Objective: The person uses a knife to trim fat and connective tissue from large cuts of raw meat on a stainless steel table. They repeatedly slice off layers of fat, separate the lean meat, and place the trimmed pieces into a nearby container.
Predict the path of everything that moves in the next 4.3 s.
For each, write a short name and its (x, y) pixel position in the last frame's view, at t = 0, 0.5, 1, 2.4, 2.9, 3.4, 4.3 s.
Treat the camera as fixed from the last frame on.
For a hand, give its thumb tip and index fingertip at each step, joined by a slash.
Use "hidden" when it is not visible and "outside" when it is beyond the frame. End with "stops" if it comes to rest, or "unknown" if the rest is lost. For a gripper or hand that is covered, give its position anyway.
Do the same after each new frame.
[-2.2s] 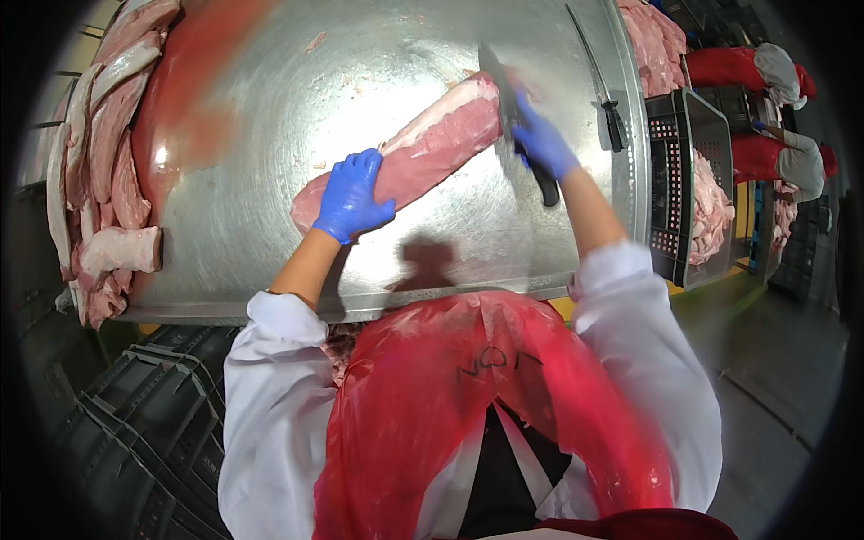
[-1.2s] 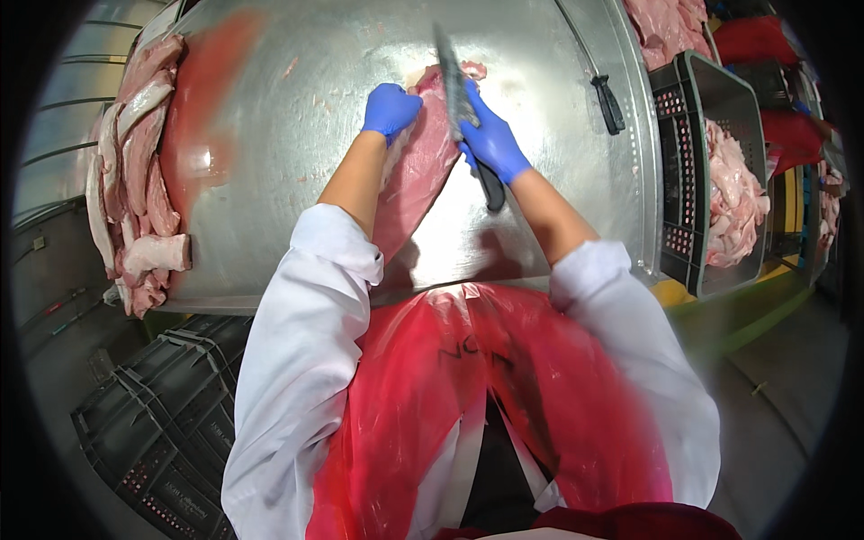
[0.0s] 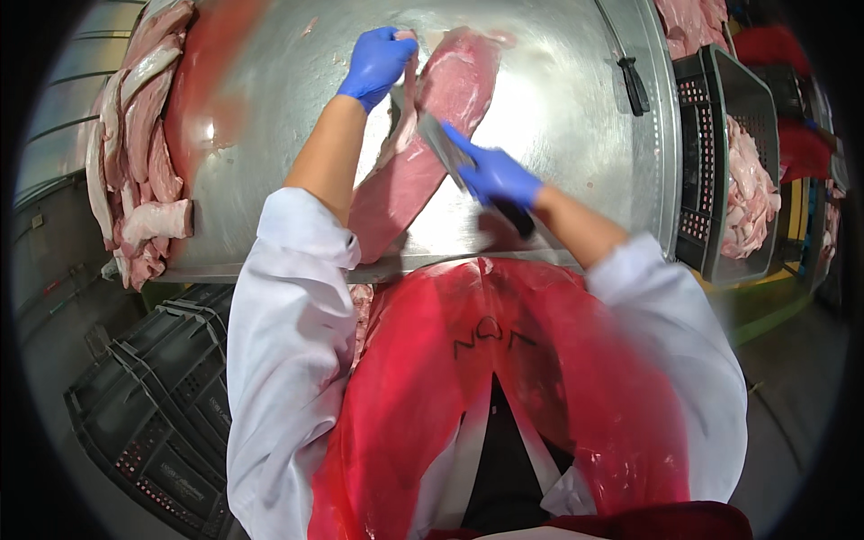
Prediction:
large black-handled knife: (463, 167) (442, 177) (392, 209) (506, 59) (511, 59) (498, 73) (486, 84)
long lean pork loin: (425, 146) (419, 151) (419, 151) (488, 133) (483, 121) (484, 131) (489, 127)
narrow fatty meat strip: (405, 101) (393, 94) (305, 182) hidden hidden hidden hidden
left hand: (419, 44)/(417, 49) (401, 47)/(404, 45) (257, 104)/(267, 106) (465, 30)/(444, 22) (462, 25)/(454, 26) (455, 20)/(454, 20) outside
right hand: (460, 168)/(446, 126) (444, 187)/(425, 146) (402, 215)/(373, 176) (499, 71)/(516, 30) (506, 68)/(532, 34) (499, 88)/(497, 46) (482, 84)/(465, 52)

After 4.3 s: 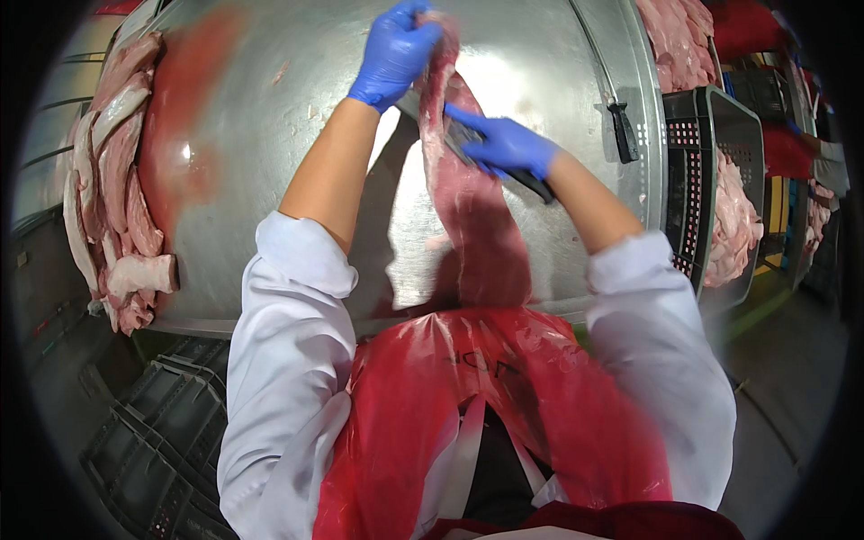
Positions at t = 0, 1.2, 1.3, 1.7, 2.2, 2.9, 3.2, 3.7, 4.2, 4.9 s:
large black-handled knife: (468, 144) (517, 291) (515, 259) (499, 234) (534, 222) (516, 216) (527, 206) (537, 231) (597, 180) (491, 206)
long lean pork loin: (475, 202) (473, 235) (473, 235) (473, 235) (473, 235) (473, 235) (473, 235) (488, 209) (502, 193) (428, 247)
wide pink meat strip: (436, 88) (279, 419) (281, 413) hidden hidden hidden hidden hidden hidden hidden
left hand: (433, 24)/(434, 18) (222, 490)/(192, 462) (229, 461)/(213, 446) (423, 248)/(419, 232) (315, 283)/(313, 279) (465, 230)/(463, 225) (473, 234)/(471, 233) (439, 180)/(446, 159) (440, 178)/(451, 151) (447, 257)/(452, 244)
right hand: (465, 146)/(445, 107) (541, 302)/(504, 270) (532, 279)/(509, 233) (502, 252)/(503, 207) (533, 237)/(541, 192) (516, 232)/(523, 189) (529, 221)/(534, 179) (531, 246)/(555, 207) (592, 190)/(605, 175) (507, 243)/(508, 229)

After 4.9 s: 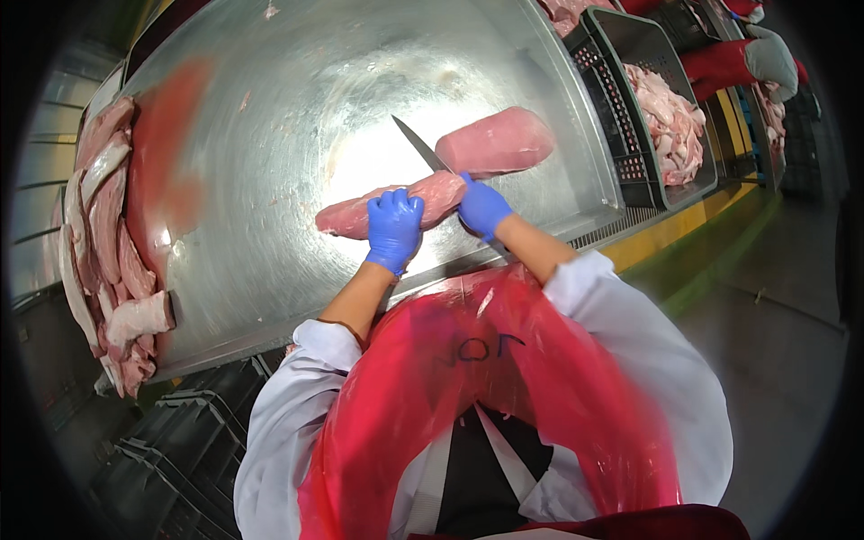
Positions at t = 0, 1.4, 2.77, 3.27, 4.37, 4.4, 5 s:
large black-handled knife: (443, 169) (592, 198) (561, 174) (401, 165) (409, 152) (419, 152) (497, 150)
long lean pork loin: (391, 207) outside hidden hidden hidden hidden hidden
fat-covered pork loin: (140, 317) (140, 317) hidden (127, 313) (245, 274) (253, 266) (357, 161)
left hand: (413, 217)/(414, 203) (514, 79)/(499, 57) (361, 132)/(336, 135) (171, 284)/(161, 319) (290, 263)/(257, 270) (308, 255)/(268, 248) (337, 139)/(337, 136)
right hand: (466, 197)/(464, 187) (597, 225)/(598, 211) (568, 196)/(564, 186) (416, 179)/(413, 171) (412, 170)/(418, 170) (419, 166)/(426, 167) (488, 153)/(489, 153)

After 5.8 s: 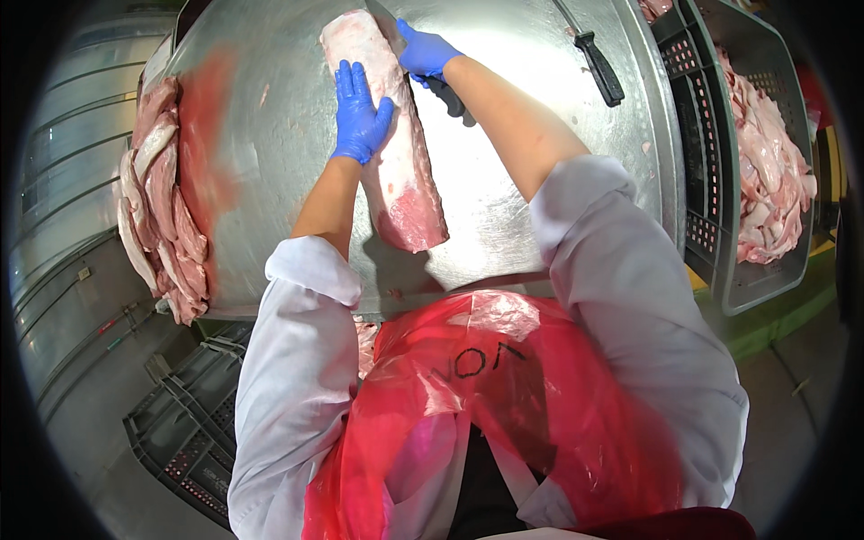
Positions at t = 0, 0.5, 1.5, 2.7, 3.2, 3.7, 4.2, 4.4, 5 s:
large black-handled knife: (412, 57) (431, 119) (497, 310) (477, 115) (392, 226) (385, 299) (366, 135) (362, 107) (371, 143)
fat-covered pork loin: (387, 135) (387, 135) (387, 135) (392, 161) (392, 161) (392, 161) (392, 161) (396, 163) (445, 192)
long pink meat strip: hidden hidden hidden (342, 158) (280, 239) (223, 396) (308, 380) hidden hidden
left hand: (390, 100)/(356, 64) (390, 92)/(351, 57) (423, 128)/(371, 89) (335, 106)/(339, 104) (222, 200)/(223, 179) (155, 417)/(123, 379) (281, 399)/(255, 397) (397, 274)/(355, 251) (333, 216)/(294, 208)
right hand: (405, 59)/(403, 22) (425, 111)/(413, 69) (521, 333)/(501, 289) (481, 128)/(473, 73) (383, 235)/(353, 207) (394, 306)/(353, 279) (337, 141)/(297, 124) (359, 106)/(316, 85) (392, 143)/(347, 127)

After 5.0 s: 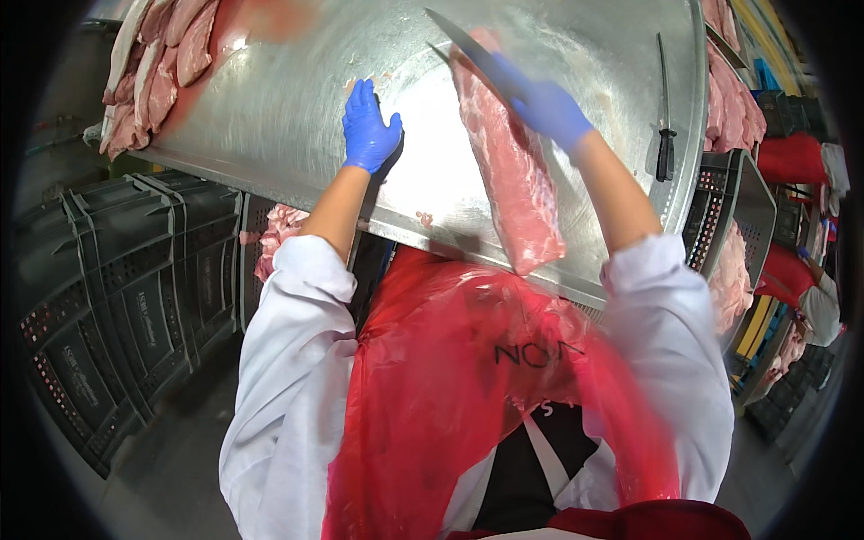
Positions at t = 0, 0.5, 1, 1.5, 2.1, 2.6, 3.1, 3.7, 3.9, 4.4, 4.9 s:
large black-handled knife: (502, 81) (511, 111) (538, 224) (486, 122) (481, 188) (446, 144) (496, 195) (531, 190) (566, 159) (508, 160) (539, 214)
fat-covered pork loin: (510, 159) (507, 151) (497, 150) (497, 164) (466, 141) (466, 141) (466, 141) (466, 141) (477, 144) (502, 132) (502, 132)
small fat trimming: hidden hidden hidden hidden (453, 149) (428, 137) (426, 148) hidden hidden hidden hidden
left hand: (396, 114)/(365, 80) (360, 150)/(336, 127) (375, 131)/(363, 120) (463, 139)/(463, 145) (436, 126)/(436, 132) (409, 120)/(410, 124) (411, 127)/(413, 122) (305, 212)/(291, 181) (406, 135)/(388, 96) (393, 115)/(375, 99) (367, 152)/(353, 140)
right hand: (516, 95)/(498, 56) (515, 126)/(508, 82) (547, 241)/(537, 191) (502, 143)/(484, 102) (495, 202)/(480, 157) (475, 172)/(449, 128) (519, 212)/(486, 170) (528, 202)/(548, 159) (559, 182)/(582, 138) (522, 186)/(511, 137) (559, 251)/(542, 200)

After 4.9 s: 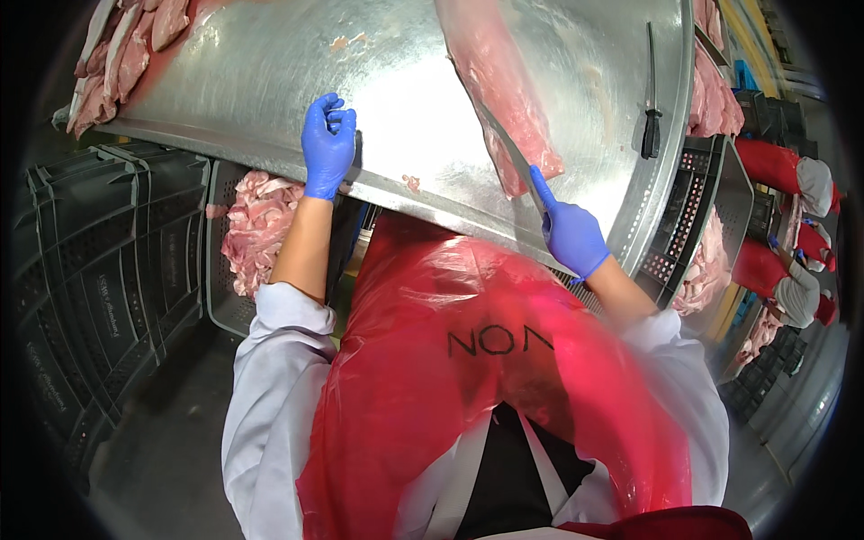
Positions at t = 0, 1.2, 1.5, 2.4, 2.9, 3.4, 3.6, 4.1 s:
large black-handled knife: (531, 182) (522, 124) (525, 173) (521, 194) (510, 146) (603, 188) (623, 225) (601, 214)
fat-covered pork loin: (499, 88) (499, 88) (499, 88) (499, 88) (499, 88) (479, 52) (546, 77) (541, 108)
small meat trimming: hidden (506, 157) (500, 164) (528, 183) hidden hidden hidden hidden
left hand: (351, 111)/(337, 98) (490, 132)/(493, 139) (482, 137)/(483, 143) (531, 159)/(527, 158) (284, 189)/(260, 163) (432, 46)/(424, 24) (442, 50)/(457, 43) (526, 152)/(534, 131)
right hand: (551, 221)/(535, 168) (538, 156)/(529, 107) (545, 203)/(526, 158) (539, 208)/(508, 167) (501, 144)/(514, 106) (599, 191)/(626, 171) (615, 231)/(640, 218) (599, 216)/(628, 195)

